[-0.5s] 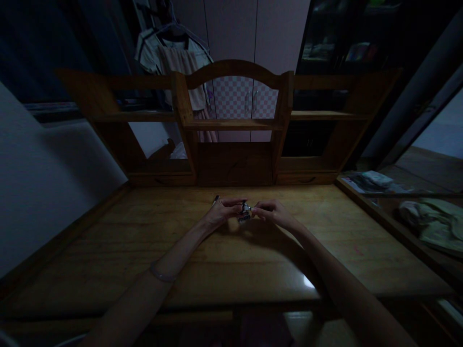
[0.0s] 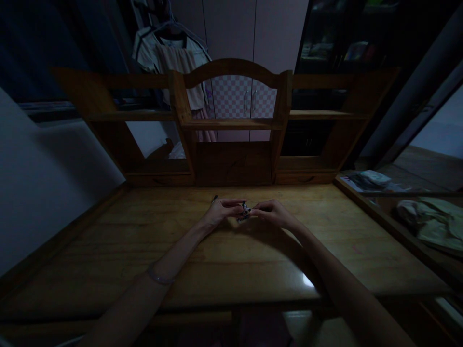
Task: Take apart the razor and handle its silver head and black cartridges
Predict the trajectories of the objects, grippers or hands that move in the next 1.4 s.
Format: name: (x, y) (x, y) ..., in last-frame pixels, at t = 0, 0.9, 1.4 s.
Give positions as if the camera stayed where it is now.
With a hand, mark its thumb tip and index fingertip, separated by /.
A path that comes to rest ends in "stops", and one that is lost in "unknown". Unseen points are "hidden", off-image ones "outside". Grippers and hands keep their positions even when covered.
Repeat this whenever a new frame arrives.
silver razor head: (247, 209) (248, 207) (268, 185)
left hand: (244, 210)/(245, 201) (244, 206)/(246, 202) (248, 221)/(244, 197)
right hand: (252, 212)/(252, 218) (256, 203)/(256, 213) (269, 192)/(267, 188)

